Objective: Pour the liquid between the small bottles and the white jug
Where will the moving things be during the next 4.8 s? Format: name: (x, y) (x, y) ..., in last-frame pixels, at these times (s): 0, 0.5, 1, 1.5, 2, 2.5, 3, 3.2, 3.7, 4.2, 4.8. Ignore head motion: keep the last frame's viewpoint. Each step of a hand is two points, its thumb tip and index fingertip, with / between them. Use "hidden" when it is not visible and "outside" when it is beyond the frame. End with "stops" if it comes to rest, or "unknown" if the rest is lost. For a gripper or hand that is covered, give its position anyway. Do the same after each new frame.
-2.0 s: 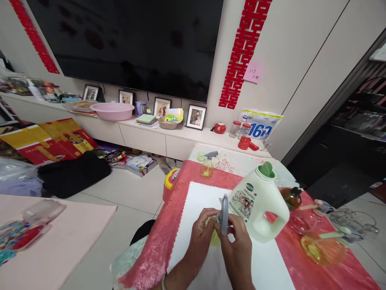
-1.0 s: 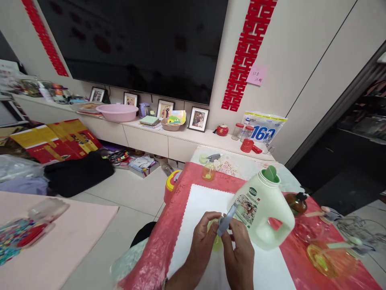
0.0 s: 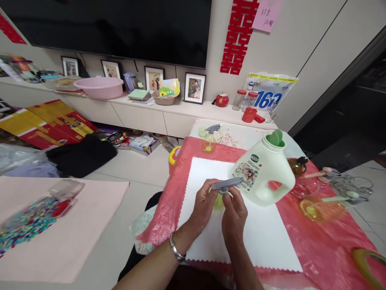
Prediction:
left hand: (219, 186)/(224, 182) (218, 189)/(219, 183) (219, 187)/(220, 184) (217, 185)/(218, 184) (217, 187)/(215, 183) (218, 188)/(220, 184) (217, 187)/(217, 183) (215, 186)/(215, 181) (216, 186)/(216, 182) (216, 185)/(214, 181) (217, 191)/(219, 184)
right hand: (226, 194)/(225, 187) (220, 194)/(222, 185) (226, 190)/(222, 184) (221, 194)/(220, 184) (224, 193)/(221, 183) (220, 195)/(222, 181) stops

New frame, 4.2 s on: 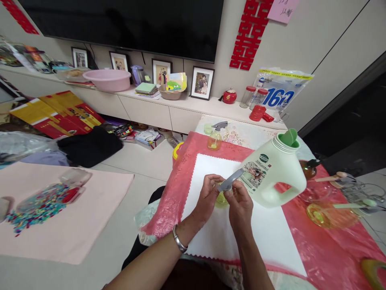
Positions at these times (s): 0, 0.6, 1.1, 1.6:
yellow spray bottle: (222, 198) (223, 198) (226, 207) (245, 232)
gray trigger spray head: (230, 180) (234, 181) (239, 192) (276, 232)
left hand: (222, 183)/(220, 179) (223, 190)/(225, 182) (230, 218)/(222, 190) (237, 242)/(236, 197)
right hand: (226, 190)/(228, 182) (225, 191)/(227, 182) (227, 204)/(228, 191) (252, 259)/(248, 212)

